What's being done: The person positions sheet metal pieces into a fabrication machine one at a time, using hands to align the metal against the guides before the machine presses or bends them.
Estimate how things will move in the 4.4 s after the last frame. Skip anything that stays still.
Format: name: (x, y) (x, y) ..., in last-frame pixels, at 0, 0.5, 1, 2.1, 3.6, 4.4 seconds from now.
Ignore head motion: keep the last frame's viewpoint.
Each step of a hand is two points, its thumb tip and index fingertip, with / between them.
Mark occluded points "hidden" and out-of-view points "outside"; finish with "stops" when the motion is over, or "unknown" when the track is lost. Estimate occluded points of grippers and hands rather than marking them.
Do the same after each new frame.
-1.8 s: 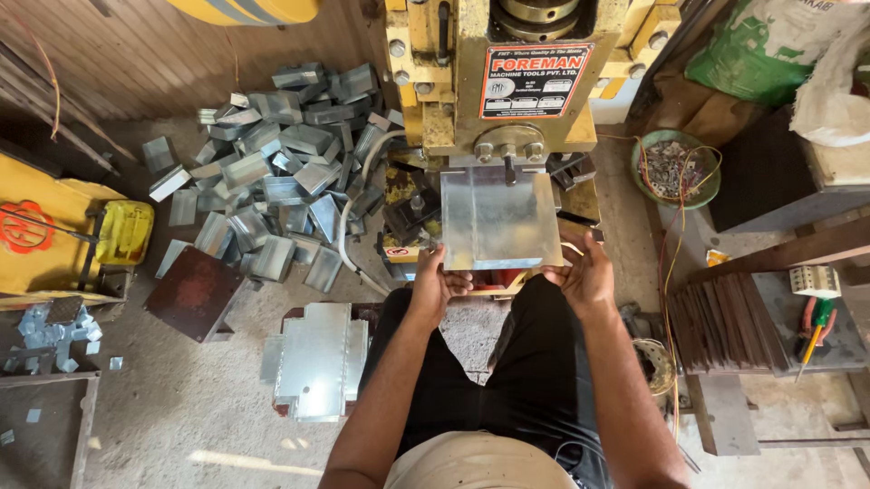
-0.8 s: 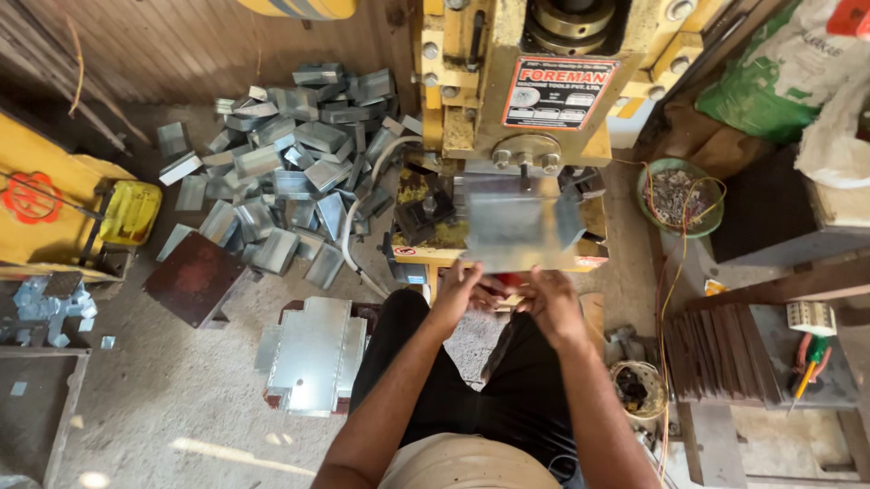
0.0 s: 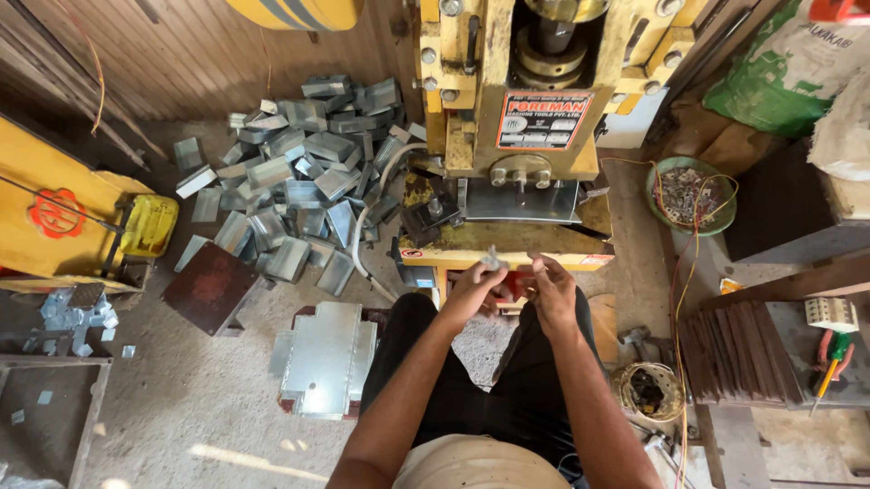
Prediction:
galvanized sheet metal piece: (521, 201) (534, 248) (513, 215) (515, 206) (331, 349) (313, 130)
left hand: (503, 268)/(504, 270) (532, 261)/(534, 293) (485, 257)/(460, 244) (483, 232)/(454, 201) (334, 361)/(319, 294) (349, 392)/(313, 362)
right hand: (538, 262)/(530, 258) (578, 267)/(555, 259) (533, 260)/(565, 225) (532, 225)/(549, 198) (477, 336)/(471, 332) (473, 343)/(469, 341)

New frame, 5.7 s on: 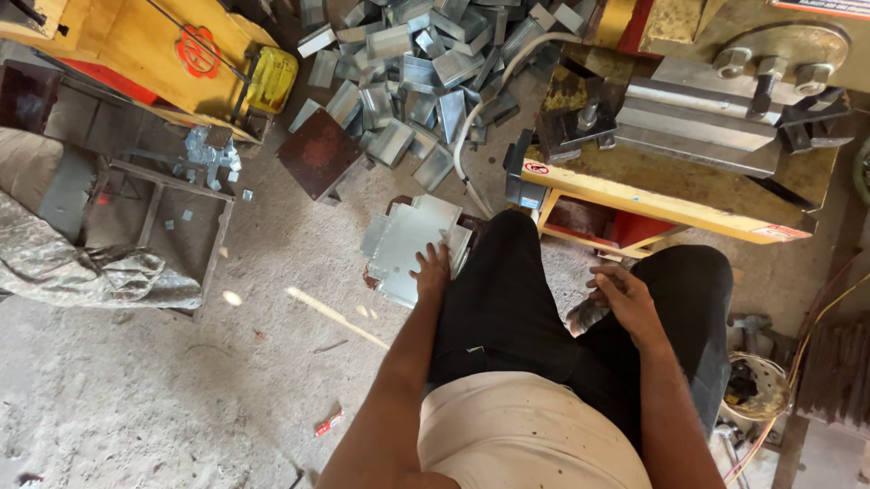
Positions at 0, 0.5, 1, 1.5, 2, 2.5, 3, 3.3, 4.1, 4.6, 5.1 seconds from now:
galvanized sheet metal piece: (415, 247) (377, 202) (426, 186) (663, 213) (736, 218) (696, 182) (712, 173) (713, 170) (758, 131) (752, 162) (700, 167)
left hand: (447, 265)/(442, 240) (365, 231)/(352, 208) (366, 234)/(338, 222) (570, 229)/(542, 186) (635, 231)/(615, 188) (640, 213)/(632, 172) (644, 192)/(642, 181) (645, 175)/(637, 165) (604, 148)/(629, 184) (649, 195)/(667, 183) (633, 180)/(639, 159)
right hand: (600, 275)/(592, 270) (594, 274)/(585, 269) (605, 272)/(595, 263) (712, 277)/(692, 271) (772, 287)/(756, 275) (676, 276)/(704, 243) (771, 226)/(767, 208) (801, 218)/(780, 209) outside/(805, 187) (750, 248)/(737, 228) (795, 232)/(763, 224)

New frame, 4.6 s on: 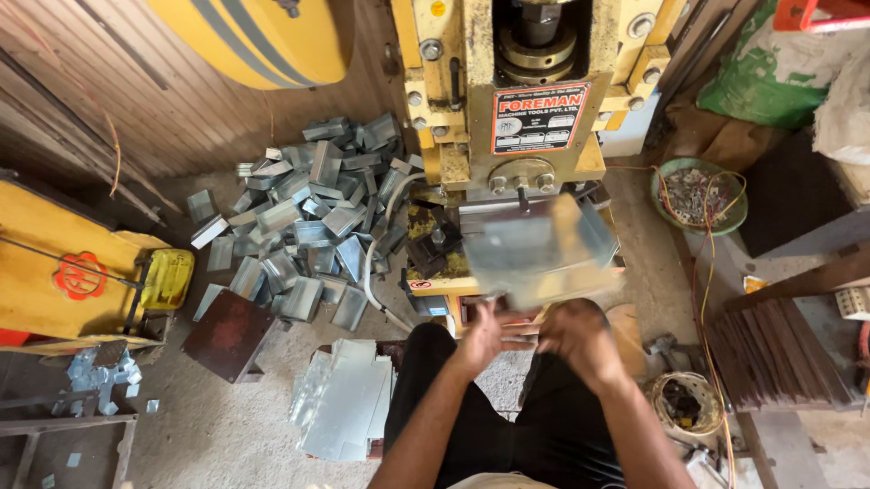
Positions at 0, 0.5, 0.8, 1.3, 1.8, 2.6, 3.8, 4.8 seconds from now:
galvanized sheet metal piece: (537, 251) (518, 262) (520, 257) (521, 250) (524, 247) (530, 244) (522, 223) (516, 232)
left hand: (481, 301)/(497, 284) (476, 289)/(476, 272) (476, 294)/(473, 289) (466, 285)/(463, 278) (461, 289)/(487, 295) (490, 293)/(498, 289) (515, 271)/(514, 269) (488, 279)/(464, 268)
right hand: (568, 311)/(553, 300) (599, 284)/(580, 285) (599, 285)/(565, 283) (614, 265)/(567, 265) (591, 235)/(565, 247) (557, 289)/(541, 287) (548, 275)/(531, 279) (542, 277)/(569, 242)

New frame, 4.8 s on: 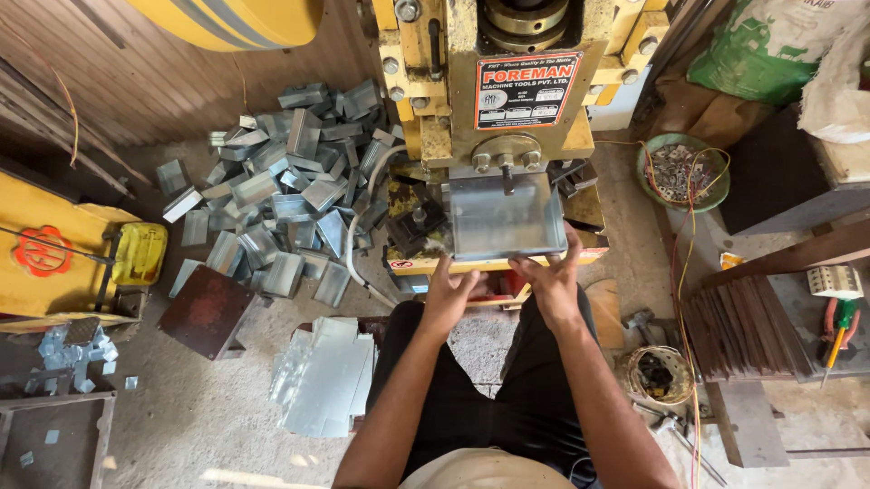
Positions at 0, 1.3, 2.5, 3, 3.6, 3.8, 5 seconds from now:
galvanized sheet metal piece: (504, 217) (513, 270) hidden hidden hidden hidden hidden
galvanized sheet metal piece: (326, 376) (326, 376) (326, 376) (321, 404) (317, 389) (302, 386) (464, 304)
left hand: (475, 266)/(452, 254) (467, 296)/(462, 287) (337, 296)/(336, 284) (317, 442)/(276, 455) (282, 428)/(258, 440) (261, 424)/(236, 426) (406, 338)/(390, 337)
right hand: (531, 264)/(559, 228) (564, 269)/(558, 257) (466, 360)/(456, 358) (462, 366)/(454, 365) (464, 356)/(455, 355) (463, 356)/(454, 357) (470, 370)/(466, 362)

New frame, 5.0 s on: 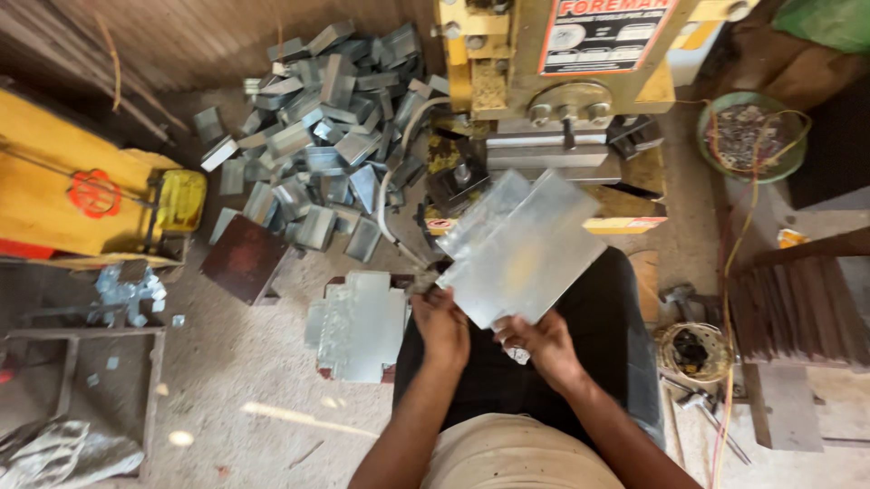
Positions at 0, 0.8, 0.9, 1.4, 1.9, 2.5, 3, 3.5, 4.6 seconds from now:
galvanized sheet metal piece: (521, 249) (565, 220) (566, 217) (566, 195) (569, 191) (595, 195) (570, 204) (559, 199) (550, 165)
left hand: (450, 282)/(432, 280) (505, 259)/(498, 247) (506, 255)/(500, 227) (507, 219)/(502, 221) (475, 206)/(510, 235) (528, 249)/(539, 220) (515, 230)/(507, 210) (503, 227)/(487, 213) (496, 205)/(520, 212)
right hand: (516, 318)/(509, 310) (609, 249)/(602, 238) (613, 240)/(606, 227) (627, 216)/(625, 202) (665, 201)/(631, 195) (585, 274)/(571, 256) (654, 233)/(624, 230) (664, 224)/(610, 219) (628, 165)/(610, 174)

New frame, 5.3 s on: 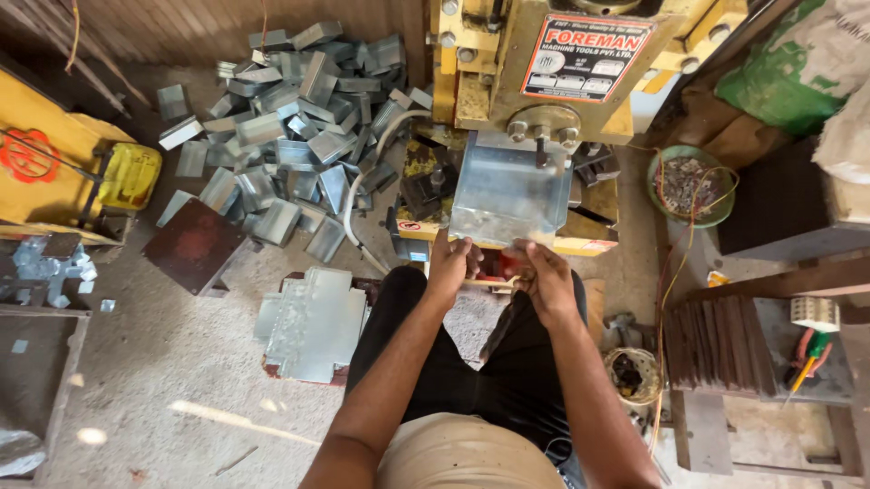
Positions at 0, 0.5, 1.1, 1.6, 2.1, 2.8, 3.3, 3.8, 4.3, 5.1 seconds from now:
galvanized sheet metal piece: (510, 193) (519, 197) (524, 194) (526, 177) (567, 252) (529, 212) (516, 183) (527, 178) (530, 169) (471, 294)
left hand: (467, 235)/(457, 221) (471, 230)/(474, 238) (488, 248)/(499, 260) (524, 185)/(535, 200) (537, 264)/(541, 283) (446, 220)/(466, 214) (477, 216)/(466, 201) (480, 205)/(471, 192) (496, 201)/(463, 178) (437, 304)/(417, 285)
right hand: (532, 245)/(516, 241) (527, 246)/(546, 244) (539, 244)/(563, 244) (573, 327)/(580, 337) (692, 301)/(697, 284) (574, 233)/(580, 210) (543, 225)/(571, 200) (554, 214)/(579, 195) (550, 205)/(600, 181) (513, 297)/(521, 287)

